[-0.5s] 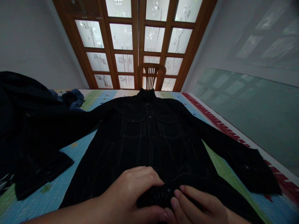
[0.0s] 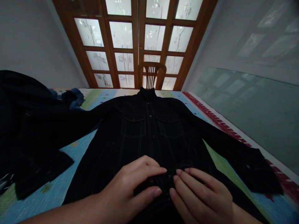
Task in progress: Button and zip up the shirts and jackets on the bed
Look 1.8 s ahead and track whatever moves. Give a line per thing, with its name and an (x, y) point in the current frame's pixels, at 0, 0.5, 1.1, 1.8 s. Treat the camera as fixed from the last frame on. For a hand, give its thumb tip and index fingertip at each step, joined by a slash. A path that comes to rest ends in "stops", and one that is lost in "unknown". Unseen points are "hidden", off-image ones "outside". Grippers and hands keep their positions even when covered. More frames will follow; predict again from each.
left hand: (160, 191)/(171, 176) (151, 193)/(169, 184) (155, 174)/(158, 176) (167, 208)/(161, 196)
right hand: (182, 200)/(170, 196) (179, 200)/(165, 195) (189, 199)/(169, 192) unknown

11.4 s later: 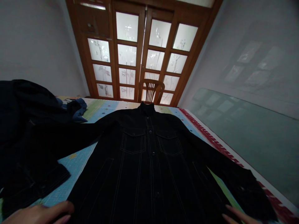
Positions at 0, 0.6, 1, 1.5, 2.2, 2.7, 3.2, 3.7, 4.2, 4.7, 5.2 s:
black denim jacket: hidden (148, 149) (148, 149) (148, 149) (147, 144) (145, 143) (142, 141) (145, 144) (147, 145) stops

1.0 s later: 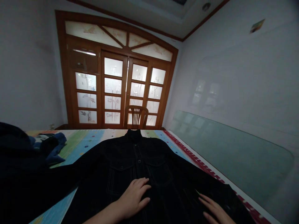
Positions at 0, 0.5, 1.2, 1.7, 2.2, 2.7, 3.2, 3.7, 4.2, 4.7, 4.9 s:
black denim jacket: (140, 184) (140, 184) (138, 178) (135, 177) (132, 176) (135, 179) stops
left hand: (149, 202)/(152, 188) (148, 202)/(152, 189) (147, 202)/(152, 189) (148, 203)/(151, 189) (149, 203)/(151, 189) (139, 185)/(146, 176) (122, 171)/(128, 162) (120, 178)/(121, 181) (120, 185)/(118, 175) (116, 191)/(123, 174) (111, 178)/(115, 171)

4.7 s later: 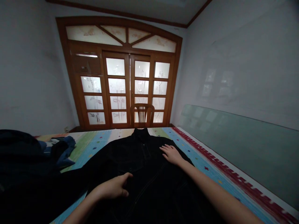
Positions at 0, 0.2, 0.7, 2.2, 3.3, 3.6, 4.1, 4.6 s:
black denim jacket: (148, 180) (147, 180) (148, 180) (146, 181) (148, 188) (149, 188) (160, 194) (150, 182)
left hand: (125, 196)/(132, 177) (120, 182)/(124, 174) (114, 171)/(117, 169) (141, 187)/(136, 167) (34, 188)/(42, 184) (51, 157)/(63, 146) (157, 157)/(161, 149) (123, 153)/(125, 149)
right hand: (163, 154)/(159, 148) (163, 155)/(160, 149) (167, 150)/(167, 145) (174, 147)/(176, 142) (166, 170)/(164, 161) (166, 170)/(164, 161) (166, 170)/(164, 161) (165, 172)/(160, 170)

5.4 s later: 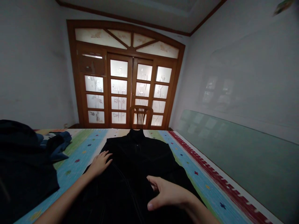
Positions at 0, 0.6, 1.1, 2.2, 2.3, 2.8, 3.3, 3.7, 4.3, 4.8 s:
left hand: (111, 159)/(111, 154) (111, 158)/(110, 154) (111, 150)/(116, 145) (110, 142)/(109, 143) (114, 148)/(112, 148) (112, 198)/(114, 166) (99, 188)/(109, 166) (100, 184)/(109, 165) (112, 188)/(110, 165) (109, 171)/(108, 162)
right hand: (150, 212)/(141, 192) (162, 168)/(165, 171) (175, 185)/(179, 183) (178, 165)/(178, 162) (179, 164)/(178, 162) (177, 164)/(177, 164) (180, 168)/(179, 168) (180, 168)/(179, 169) (179, 167)/(178, 168) (179, 165)/(174, 161)

